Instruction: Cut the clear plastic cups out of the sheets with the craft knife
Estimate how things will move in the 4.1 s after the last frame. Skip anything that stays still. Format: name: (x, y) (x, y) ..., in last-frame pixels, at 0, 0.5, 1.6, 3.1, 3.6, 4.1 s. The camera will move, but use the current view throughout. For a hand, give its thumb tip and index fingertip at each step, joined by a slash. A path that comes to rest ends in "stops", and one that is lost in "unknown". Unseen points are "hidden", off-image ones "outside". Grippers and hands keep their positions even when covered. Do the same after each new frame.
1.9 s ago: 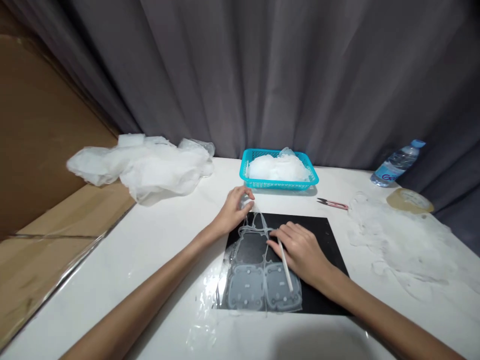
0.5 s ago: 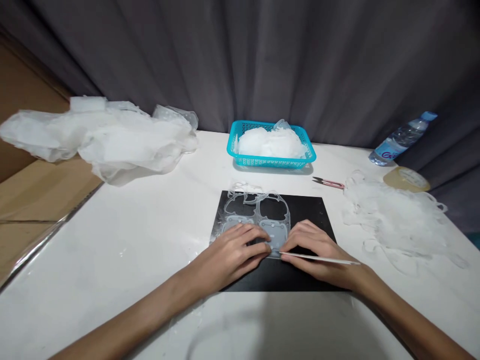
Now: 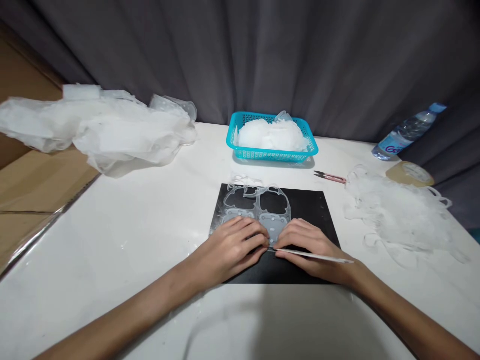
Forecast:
white craft knife: (312, 255) (316, 278) (307, 286) (308, 278) (370, 178) (332, 217)
clear plastic sheet frame: (258, 203) (258, 202) (257, 203) (258, 202) (286, 193) (278, 201)
shallow clear plastic cup: (273, 230) (274, 229) (272, 229) (270, 226) (326, 173) (285, 220)
shallow clear plastic cup: (239, 217) (238, 217) (237, 218) (239, 223) (278, 202) (265, 214)
left hand: (266, 248)/(269, 249) (267, 247)/(274, 237) (266, 252)/(269, 244) (275, 240)/(274, 257) (264, 248)/(260, 257) (271, 235)/(259, 216)
right hand: (279, 254)/(276, 254) (281, 252)/(283, 260) (279, 254)/(269, 245) (280, 245)/(271, 235) (329, 172)/(324, 179) (301, 213)/(289, 217)

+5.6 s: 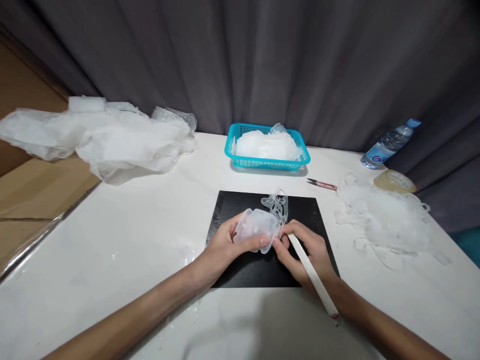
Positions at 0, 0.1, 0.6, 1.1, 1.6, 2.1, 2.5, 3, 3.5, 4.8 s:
white craft knife: (311, 271) (311, 271) (314, 270) (315, 258) (314, 253) (316, 266) (316, 273) (318, 271) (317, 273) (317, 279)
shallow clear plastic cup: (255, 230) (257, 230) (255, 233) (253, 234) (256, 246) (255, 249) (256, 253) (256, 253) (254, 254) (254, 259)
left hand: (272, 237)/(265, 229) (273, 238)/(263, 232) (272, 242)/(255, 239) (268, 245)/(259, 232) (273, 245)/(258, 247) (272, 240)/(268, 243) (274, 242)/(267, 247) (273, 242)/(269, 244) (270, 247)/(268, 243) (271, 248)/(266, 254)
right hand: (278, 239)/(278, 245) (278, 240)/(278, 245) (283, 237)/(287, 248) (283, 234)/(287, 241) (282, 239)/(275, 230) (278, 243)/(275, 244) (279, 245)/(277, 248) (277, 247)/(276, 253) (274, 252)/(274, 254) (278, 252)/(277, 256)

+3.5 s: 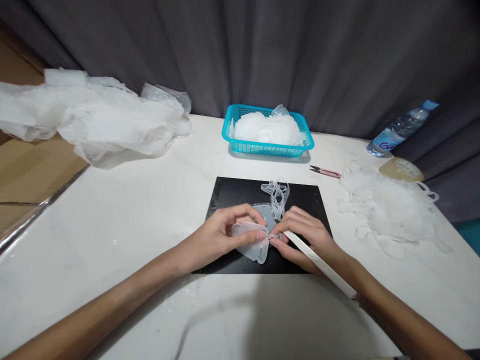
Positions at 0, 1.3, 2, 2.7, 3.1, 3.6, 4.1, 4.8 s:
white craft knife: (317, 261) (316, 268) (305, 282) (320, 273) (325, 277) (325, 277) (302, 240) (295, 242)
shallow clear plastic cup: (251, 242) (251, 247) (240, 212) (260, 236) (266, 233) (266, 238) (226, 148) (239, 124)
left hand: (268, 234)/(266, 231) (269, 236)/(264, 242) (252, 204)/(246, 210) (264, 228)/(261, 230) (263, 234)/(268, 235) (268, 237)/(260, 237) (228, 144)/(221, 151) (248, 124)/(245, 119)
right hand: (272, 239)/(272, 242) (276, 240)/(275, 244) (279, 244)/(276, 251) (280, 236)/(275, 233) (283, 238)/(279, 235) (284, 235)/(278, 230) (284, 213)/(279, 203) (277, 214)/(274, 203)

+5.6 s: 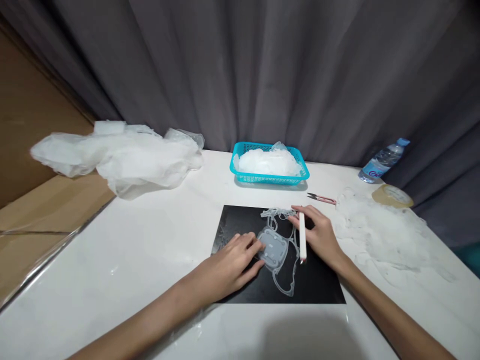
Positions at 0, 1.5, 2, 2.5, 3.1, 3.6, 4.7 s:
white craft knife: (302, 235) (302, 282) (301, 289) (302, 299) (301, 301) (307, 306) (301, 313)
shallow clear plastic cup: (272, 249) (264, 258) stops
left hand: (263, 261)/(266, 253) (258, 268)/(271, 263) (256, 272)/(272, 264) (256, 273)/(270, 268) (257, 273)/(268, 269) (259, 276)/(266, 272) (259, 275)/(271, 261)
right hand: (295, 216)/(292, 209) (271, 283)/(269, 281) (271, 286)/(269, 284) (269, 285)/(267, 283) (267, 283)/(269, 280) (273, 280)/(273, 285) (271, 279)/(269, 284)

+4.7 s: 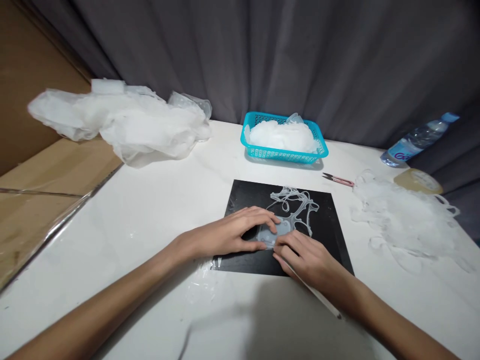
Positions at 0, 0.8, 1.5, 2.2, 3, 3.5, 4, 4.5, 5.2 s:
white craft knife: (307, 285) (302, 272) (368, 209) (352, 238) (301, 273) (308, 264) (318, 238) (338, 242) (310, 270)
clear plastic sheet frame: (295, 206) (292, 203) (288, 207) (286, 203) (299, 211) (296, 213) (295, 217) (300, 225) (292, 209)
shallow clear plastic cup: (274, 233) (275, 217) (313, 190) (282, 230) (279, 213) (272, 213) (267, 207) (273, 218) (270, 248)
left hand: (268, 248)/(280, 235) (281, 230)/(272, 243) (264, 232)/(256, 241) (280, 230)/(273, 233) (281, 218)/(266, 223) (279, 218)/(262, 217) (270, 214)/(255, 214) (277, 224)/(273, 211) (285, 232)/(278, 232)
right hand: (279, 252)/(276, 256) (280, 240)/(274, 230) (335, 181)/(327, 184) (324, 216)/(295, 213) (281, 237)/(279, 242) (288, 235)/(290, 248) (308, 216)/(311, 228) (311, 227)/(317, 225) (289, 235)/(282, 234)

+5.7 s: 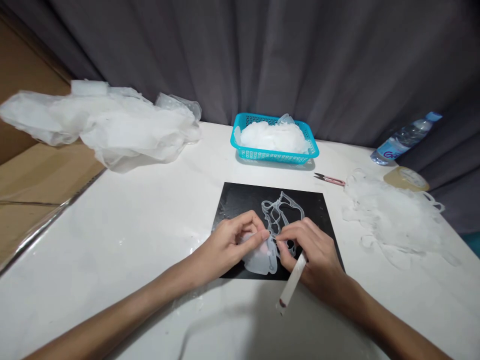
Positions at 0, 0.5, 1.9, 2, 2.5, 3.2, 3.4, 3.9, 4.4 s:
white craft knife: (294, 278) (305, 268) (313, 280) (315, 279) (320, 223) (424, 186) (379, 195) (329, 206) (313, 214)
clear plastic sheet frame: (282, 215) (283, 213) (301, 210) (301, 210) (297, 209) (402, 187) (357, 183) hidden hidden
shallow clear plastic cup: (259, 253) (262, 250) (267, 241) (269, 242) (265, 242) (214, 88) (252, 126) (251, 128) (248, 133)
left hand: (271, 232)/(264, 241) (273, 232)/(268, 239) (266, 244)/(269, 243) (266, 244)/(269, 243) (263, 238)/(259, 239) (222, 86)/(222, 96) (261, 121)/(256, 115) (257, 133)/(253, 122) (250, 134)/(245, 126)
right hand: (283, 239)/(279, 245) (278, 242)/(271, 235) (286, 251)/(282, 246) (288, 248)/(284, 240) (316, 209)/(310, 206) (401, 181)/(420, 168) (364, 188)/(366, 176) (322, 201)/(318, 194) (306, 210)/(301, 204)

